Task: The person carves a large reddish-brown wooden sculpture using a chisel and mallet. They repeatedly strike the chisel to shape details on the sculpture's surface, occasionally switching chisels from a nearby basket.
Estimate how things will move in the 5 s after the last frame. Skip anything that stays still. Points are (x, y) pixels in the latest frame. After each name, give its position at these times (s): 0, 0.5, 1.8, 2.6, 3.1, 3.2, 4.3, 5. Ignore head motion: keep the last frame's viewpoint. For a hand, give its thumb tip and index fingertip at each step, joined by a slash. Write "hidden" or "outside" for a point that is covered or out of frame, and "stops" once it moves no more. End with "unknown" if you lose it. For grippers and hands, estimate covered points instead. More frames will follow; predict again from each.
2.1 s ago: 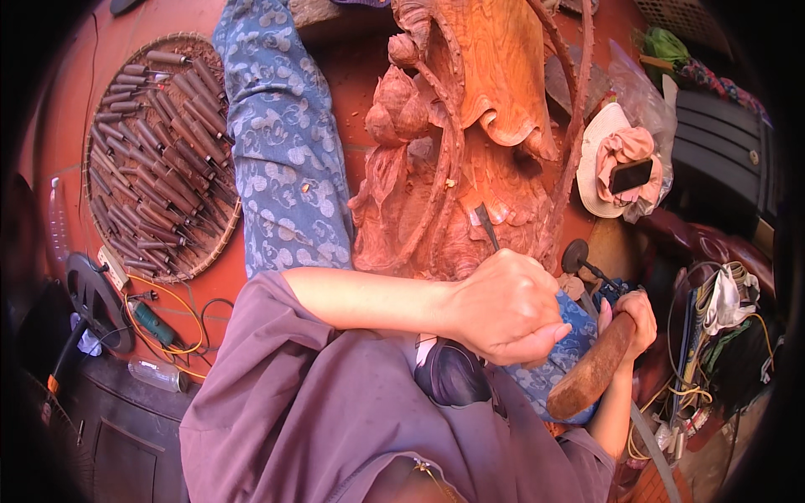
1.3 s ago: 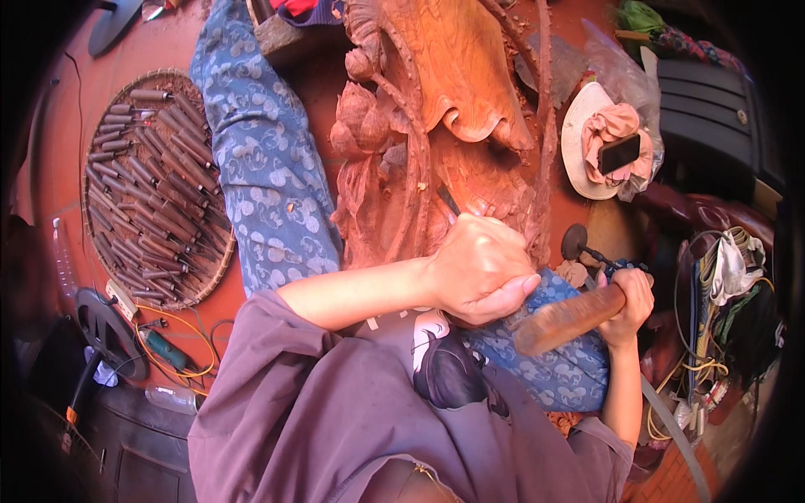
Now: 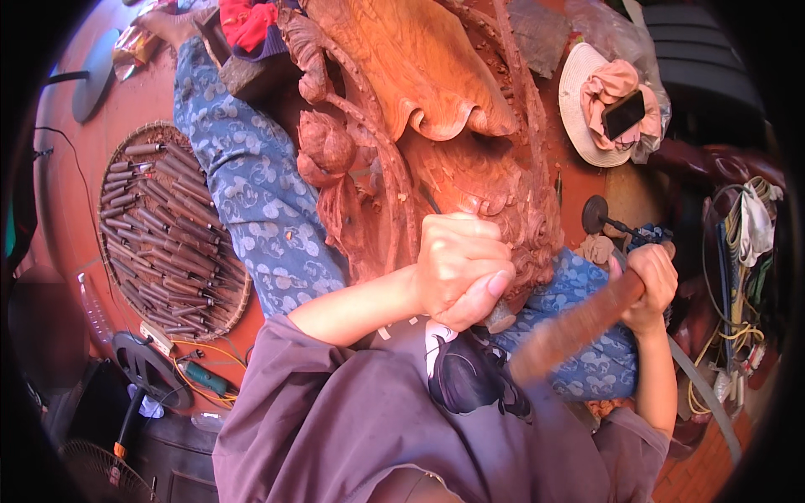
wooden mallet: (586, 319) (582, 303) (559, 324) (564, 340) (556, 322) (576, 357) (638, 312) (621, 301)
wood-handled steel chisel: (459, 258) (461, 256) (457, 273) (459, 272) (446, 260) (450, 258) (407, 342) (299, 289)
left hand: (503, 283)/(486, 286) (501, 292)/(491, 283) (491, 306)/(480, 301) (489, 299)/(481, 298) (475, 286)/(469, 282) (479, 285)/(472, 281) (494, 375)/(455, 344) (314, 272)/(296, 285)
right hand: (616, 262)/(630, 269) (610, 260)/(626, 262) (600, 270)/(616, 274) (598, 271)/(616, 275) (597, 266)/(613, 273) (593, 264)/(612, 270) (659, 285)/(662, 276) (648, 287)/(638, 276)

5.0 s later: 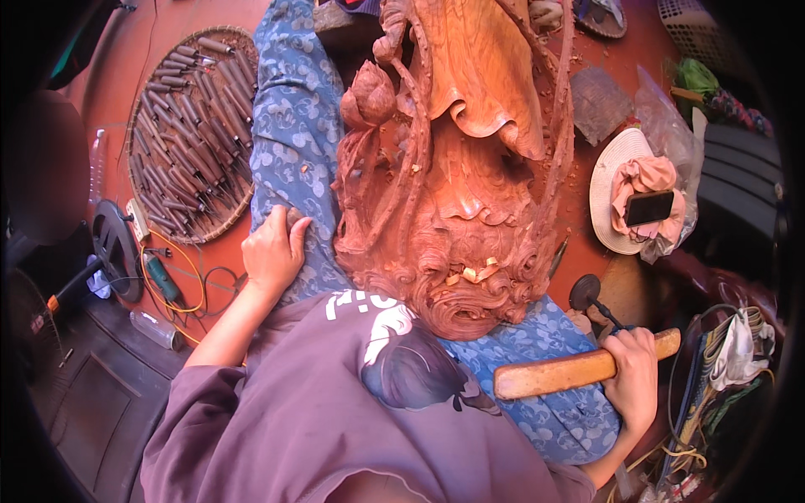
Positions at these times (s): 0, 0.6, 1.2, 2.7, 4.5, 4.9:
wooden mallet: (581, 368) (596, 335) (629, 334) (628, 344) (648, 342) (643, 336)
wood-handled steel chisel: (287, 226) (382, 250) (532, 288) (525, 252) (535, 263) (531, 250)
left hand: (307, 218)/(286, 222) (306, 243)/(290, 247) (617, 350)/(561, 342) (599, 268)/(562, 287) (635, 281)/(591, 288) (617, 238)/(591, 264)
right hand: (612, 364)/(607, 350) (608, 313)/(619, 298) (590, 297)/(611, 291) (602, 281)/(617, 285) (589, 288)/(611, 284) (595, 290)/(615, 282)

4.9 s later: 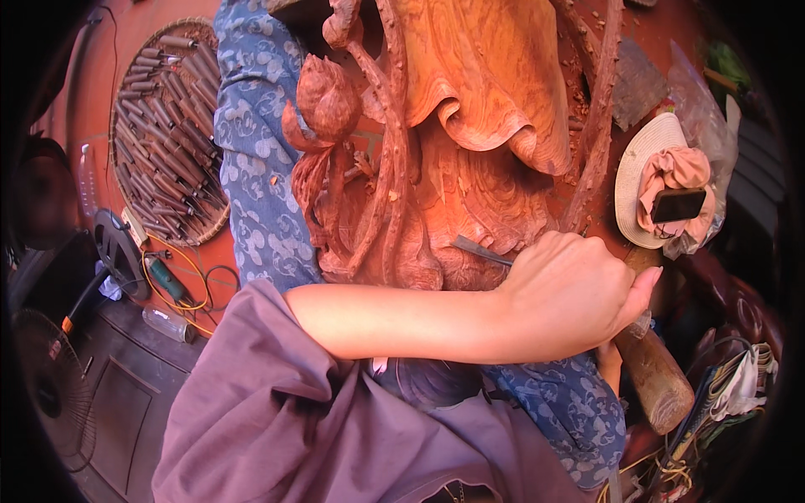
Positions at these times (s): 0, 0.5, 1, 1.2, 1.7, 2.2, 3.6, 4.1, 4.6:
wooden mallet: (652, 371) (636, 353) (637, 352) (631, 335) (642, 342) (661, 361) (685, 374) (707, 433) (649, 412)
wood-handled steel chisel: (541, 279) (530, 282) (527, 276) (527, 274) (532, 280) (537, 284) (533, 295) (525, 292) (510, 294)
left hand: (644, 284)/(609, 301) (624, 293)/(581, 307) (614, 296)/(575, 306) (613, 294)/(573, 302) (627, 336)/(588, 319) (644, 311)/(582, 325) (630, 365)/(588, 355) (623, 325)/(575, 338) (597, 349)/(543, 347)
right hand: (611, 309)/(634, 304) (594, 302)/(615, 296) (598, 290)/(613, 294) (597, 293)/(614, 296) (605, 283)/(618, 293) (613, 294)/(635, 294) (642, 290)/(660, 300) (688, 343)/(709, 358) (635, 363)/(658, 362)

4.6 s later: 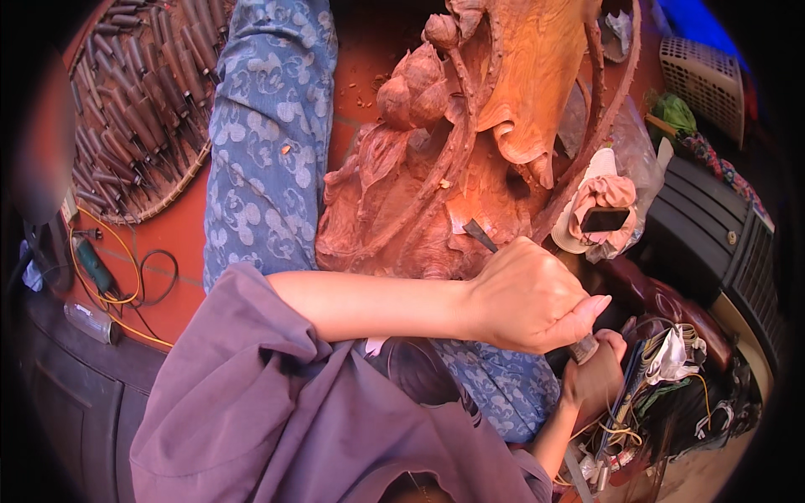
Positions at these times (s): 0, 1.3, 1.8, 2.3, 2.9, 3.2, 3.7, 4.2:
wooden mallet: (599, 375) (594, 416) (578, 406) (569, 399) (570, 390) (579, 386) (552, 356) (556, 353)
wood-handled steel chisel: (518, 274) (518, 286) (515, 281) (508, 274) (505, 296) (508, 284) (503, 270) (500, 261)
left hand: (588, 307)/(544, 313) (597, 331)/(564, 338) (579, 320)/(533, 321) (574, 325)/(538, 324) (567, 354)/(527, 342) (576, 337)/(526, 329) (571, 311)/(520, 307) (565, 305)/(518, 296)
right hand: (581, 339)/(600, 336) (542, 348)/(559, 348) (534, 349)/(553, 347) (522, 341)/(545, 340) (505, 341)/(531, 340) (520, 341)/(545, 340) (512, 332)/(532, 332) (516, 332)/(530, 330)

